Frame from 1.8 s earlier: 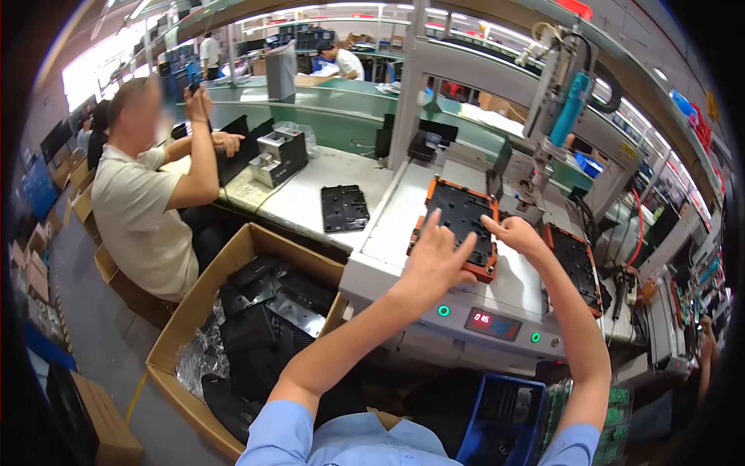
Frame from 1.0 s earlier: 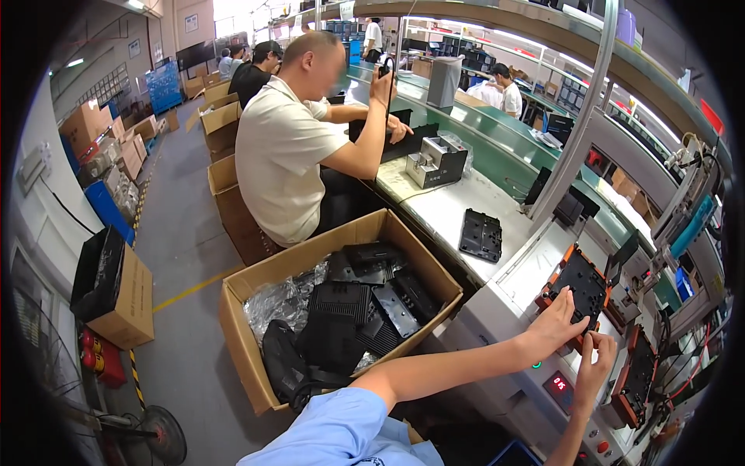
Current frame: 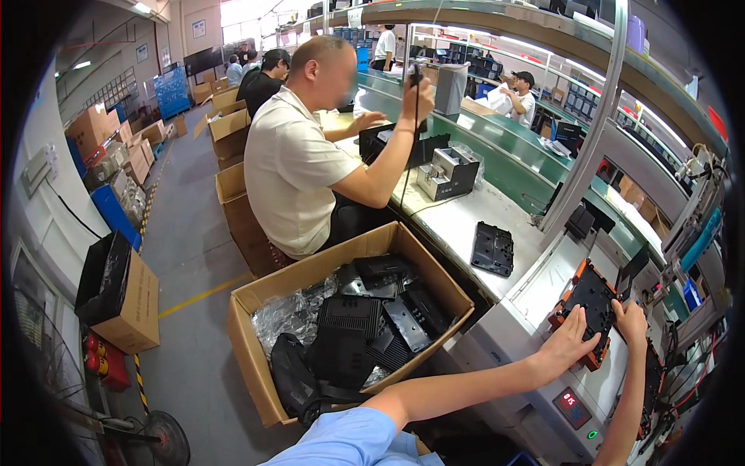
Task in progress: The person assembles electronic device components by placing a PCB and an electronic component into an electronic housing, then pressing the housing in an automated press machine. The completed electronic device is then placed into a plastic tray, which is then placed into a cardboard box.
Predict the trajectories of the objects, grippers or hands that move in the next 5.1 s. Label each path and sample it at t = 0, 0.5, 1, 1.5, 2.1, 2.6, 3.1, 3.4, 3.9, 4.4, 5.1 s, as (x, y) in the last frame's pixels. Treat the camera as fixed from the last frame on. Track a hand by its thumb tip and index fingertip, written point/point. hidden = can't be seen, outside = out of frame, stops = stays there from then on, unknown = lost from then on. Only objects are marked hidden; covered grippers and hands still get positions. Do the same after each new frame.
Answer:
black plastic housing: (590, 305) (582, 300) (586, 307) (590, 307) (598, 288) stops
black ribbed plastic housing: hidden hidden hidden hidden hidden hidden hidden (354, 287) (442, 436) (463, 446) (315, 291)
small black component: hidden hidden hidden hidden hidden hidden hidden hidden hidden outside (424, 441)
left hand: (570, 352)/(594, 327) (571, 344)/(590, 326) (562, 356)/(594, 332) (565, 358)/(596, 331) (463, 349)/(470, 329) (401, 322)/(397, 307) (376, 281)/(378, 275) (367, 297)/(382, 293) (455, 431)/(459, 444) (469, 443)/(480, 455) (362, 345)/(365, 336)
right hand: (615, 302)/(622, 318) (617, 294)/(616, 308) (612, 289)/(614, 304) (617, 288)/(614, 298) (505, 387)/(538, 377) (493, 425)/(515, 412) outside/(483, 464) outside outside outside (425, 446)/(425, 445)

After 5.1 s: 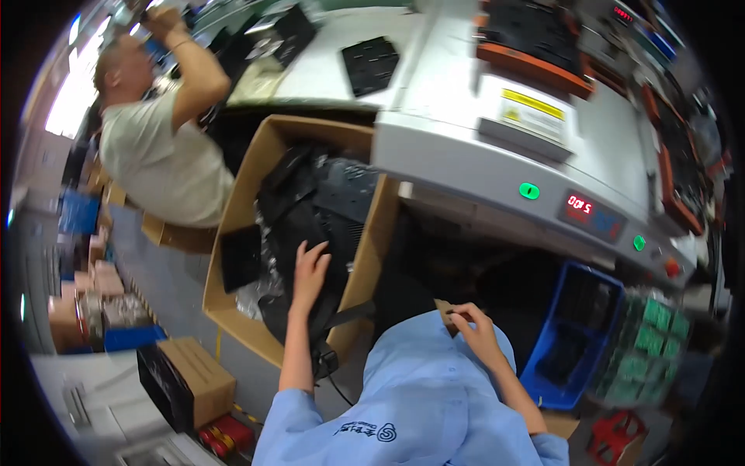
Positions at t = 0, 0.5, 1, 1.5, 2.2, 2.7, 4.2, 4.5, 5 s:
black ribbed plastic housing: (242, 257) (242, 257) (236, 242) (444, 281) (491, 302) (502, 307) (510, 320) (605, 283) (537, 255)
small black component: (449, 312) (462, 314) (462, 300) (500, 280) (514, 301) (503, 308) hidden hidden hidden
left hand: (322, 255)/(320, 243) (247, 265)/(220, 257) (240, 257)/(227, 251) (422, 306)/(409, 265) (456, 323)/(450, 284) (467, 313)/(467, 287) (475, 274)/(500, 293) (485, 324)/(506, 314) (470, 267)/(479, 208)
right hand: (453, 319)/(453, 316) (466, 317)/(467, 316) (465, 309)/(466, 303) (497, 294)/(508, 287) (514, 308)/(521, 292) (595, 345)/(595, 345) (533, 341)/(531, 322) (652, 292)/(642, 283) (583, 237)/(569, 234)

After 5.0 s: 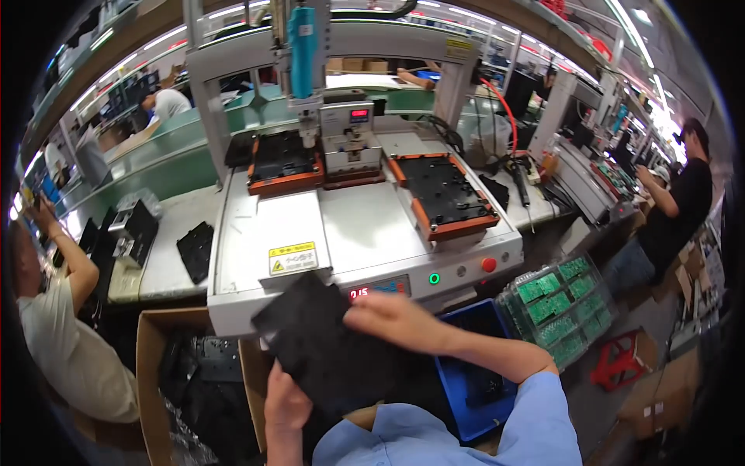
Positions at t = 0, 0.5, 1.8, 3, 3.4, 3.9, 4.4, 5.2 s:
black plastic housing: (442, 190) (442, 190) (496, 158) hidden hidden (503, 189) stops
black ribbed plastic housing: (320, 346) (330, 356) (338, 329) (438, 185) (437, 188) (437, 187) (436, 187) (430, 168)
left hand: (293, 374)/(291, 335) (321, 374)/(312, 339) (319, 336)/(329, 322) (472, 211)/(459, 174) (461, 247)/(458, 195) unknown
right hand: (356, 314)/(355, 317) (484, 196)/(487, 203) (509, 160)/(517, 162) (464, 173)/(466, 182) (452, 153)/(463, 162) (432, 145)/(439, 151) (483, 213)/(489, 213) (423, 297)/(433, 278)

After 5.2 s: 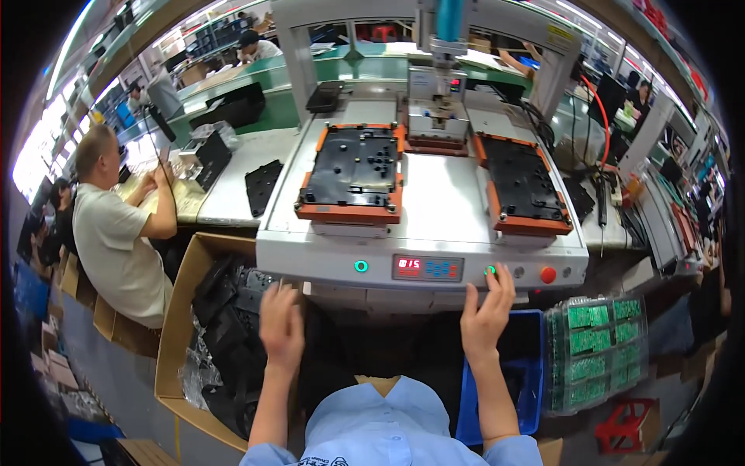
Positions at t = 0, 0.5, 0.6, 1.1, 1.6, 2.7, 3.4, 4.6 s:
black plastic housing: (354, 167) (354, 167) (354, 167) (354, 167) (352, 163) (586, 197) hidden hidden
black ribbed plastic housing: hidden (231, 339) (231, 339) hidden hidden (260, 341) (394, 391) (405, 370)
left hand: (294, 309)/(293, 294) (260, 345)/(241, 334) (258, 347)/(239, 335) (239, 348)/(227, 336) (226, 348)/(212, 335) (238, 332)/(251, 323) (384, 366)/(392, 352) (394, 373)/(395, 357)
right hand: (473, 287)/(490, 271) (395, 196)/(410, 185) (399, 189)/(412, 181) (395, 129)/(406, 133) (350, 169)/(378, 161) (599, 220)/(597, 220) (424, 382)/(422, 368) (507, 391)/(514, 387)

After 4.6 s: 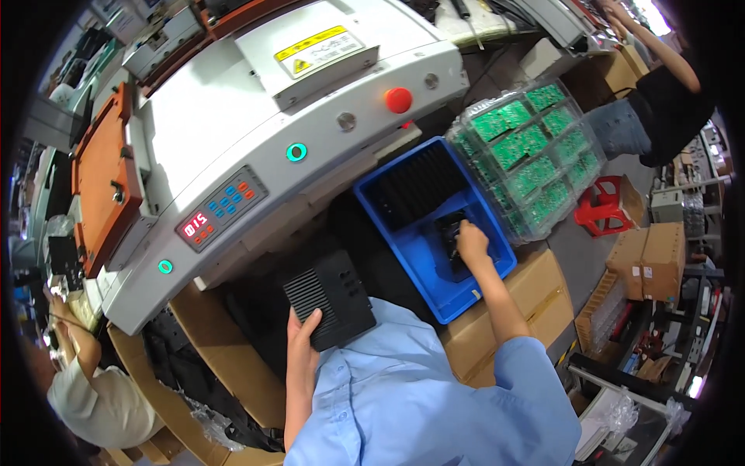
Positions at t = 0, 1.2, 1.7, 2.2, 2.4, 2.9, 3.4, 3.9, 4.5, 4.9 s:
black ribbed plastic housing: (329, 299) (338, 287) (324, 294) (323, 300) (321, 300) (319, 298) (321, 304) (322, 305) (329, 317) (301, 303)
small black component: (461, 225) (372, 271) (349, 277) (346, 282) (342, 280) (340, 279) hidden hidden hidden hidden
small black cover plate: hidden hidden hidden hidden hidden (422, 170) (413, 174) (348, 318) (358, 288) hidden
left hand: (320, 311)/(312, 290) (341, 311)/(329, 285) (322, 312)/(311, 290) (322, 317)/(312, 296) (320, 316)/(310, 295) (319, 315)/(309, 293) (308, 305)/(309, 289) (319, 295)/(326, 283) (319, 299)/(329, 286) (260, 309)/(297, 297)
right hand: (461, 235)/(466, 228) (377, 271)/(381, 260) (359, 252)/(359, 243) (397, 211)/(405, 201) (398, 209)/(404, 204) (426, 180)/(446, 163) (416, 191)/(425, 155) (375, 298)/(332, 304) (383, 311)/(341, 313) (356, 305)/(345, 285)

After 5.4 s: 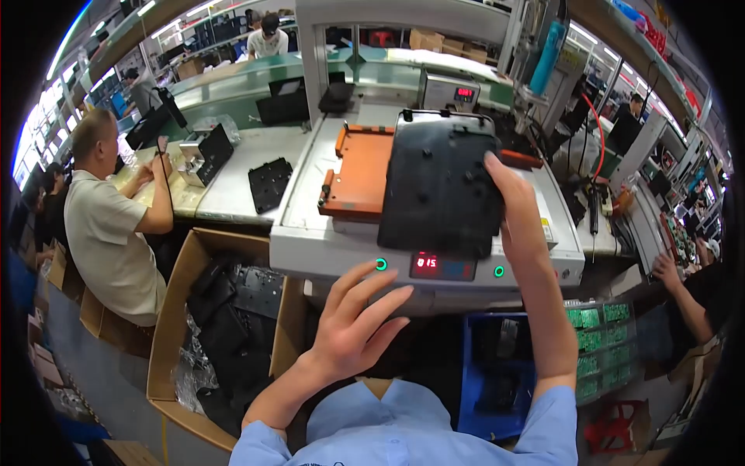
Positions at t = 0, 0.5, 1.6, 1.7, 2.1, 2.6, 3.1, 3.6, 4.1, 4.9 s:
black ribbed plastic housing: (441, 184) (381, 165) (376, 166) (378, 165) (374, 168) (374, 166) (375, 153) stops
left hand: (397, 316)/(402, 288) (418, 214)/(407, 171) (403, 237)/(403, 183) (403, 234)/(405, 181) (403, 234)/(400, 182) (395, 226)/(400, 181) (390, 233)/(391, 195) (373, 285)/(371, 264) (361, 287)/(357, 267) (256, 299)/(240, 285)
right hand: (490, 164)/(471, 175) (406, 138)/(413, 155) (411, 126)/(420, 134) (413, 125)/(420, 134) (408, 184)/(425, 187) (412, 202)/(417, 199) (409, 207)/(412, 194) (492, 282)/(505, 266) (562, 216)/(561, 219) (539, 190)/(546, 206)

